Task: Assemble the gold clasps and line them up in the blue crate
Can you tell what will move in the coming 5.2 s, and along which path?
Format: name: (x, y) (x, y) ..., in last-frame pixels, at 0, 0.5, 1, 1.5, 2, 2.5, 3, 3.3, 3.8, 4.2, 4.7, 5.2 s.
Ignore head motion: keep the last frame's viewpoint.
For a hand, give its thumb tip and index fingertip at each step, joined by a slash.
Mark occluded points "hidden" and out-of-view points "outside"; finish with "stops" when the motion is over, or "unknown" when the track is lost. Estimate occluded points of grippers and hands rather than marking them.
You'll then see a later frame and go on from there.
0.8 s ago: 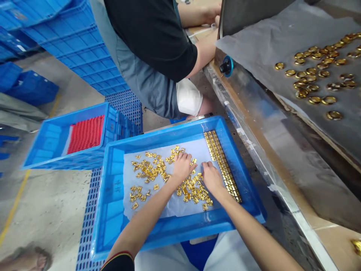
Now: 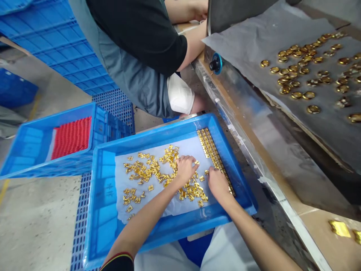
gold clasp: (197, 163) (201, 165) (204, 168) (205, 164) (208, 161) (209, 160) (209, 160) hidden hidden hidden hidden hidden
gold clasp: (207, 172) (207, 172) (208, 170) (209, 169) (210, 166) (212, 165) (211, 165) hidden hidden hidden hidden hidden
gold clasp: hidden hidden hidden hidden hidden hidden hidden hidden (196, 172) (204, 176) (206, 174) (207, 174)
left hand: (196, 164)/(195, 163) (200, 167)/(199, 165) (202, 170)/(200, 169) (202, 166)/(204, 165) (203, 161)/(205, 162) (203, 164)/(207, 163) (203, 165)/(207, 164) (199, 165)/(202, 164) (196, 180)/(195, 178) (203, 179)/(202, 176) (201, 178)/(204, 179) (202, 181)/(205, 179)
right hand: (212, 175)/(210, 173) (206, 187)/(206, 180) (204, 186)/(205, 175) (204, 185)/(205, 175) (205, 181)/(206, 171) (205, 178)/(207, 167) (206, 178)/(206, 171) (208, 178)/(208, 174) (207, 177)/(202, 177) (215, 183)/(212, 184) (214, 183)/(212, 182) (207, 194)/(209, 190)

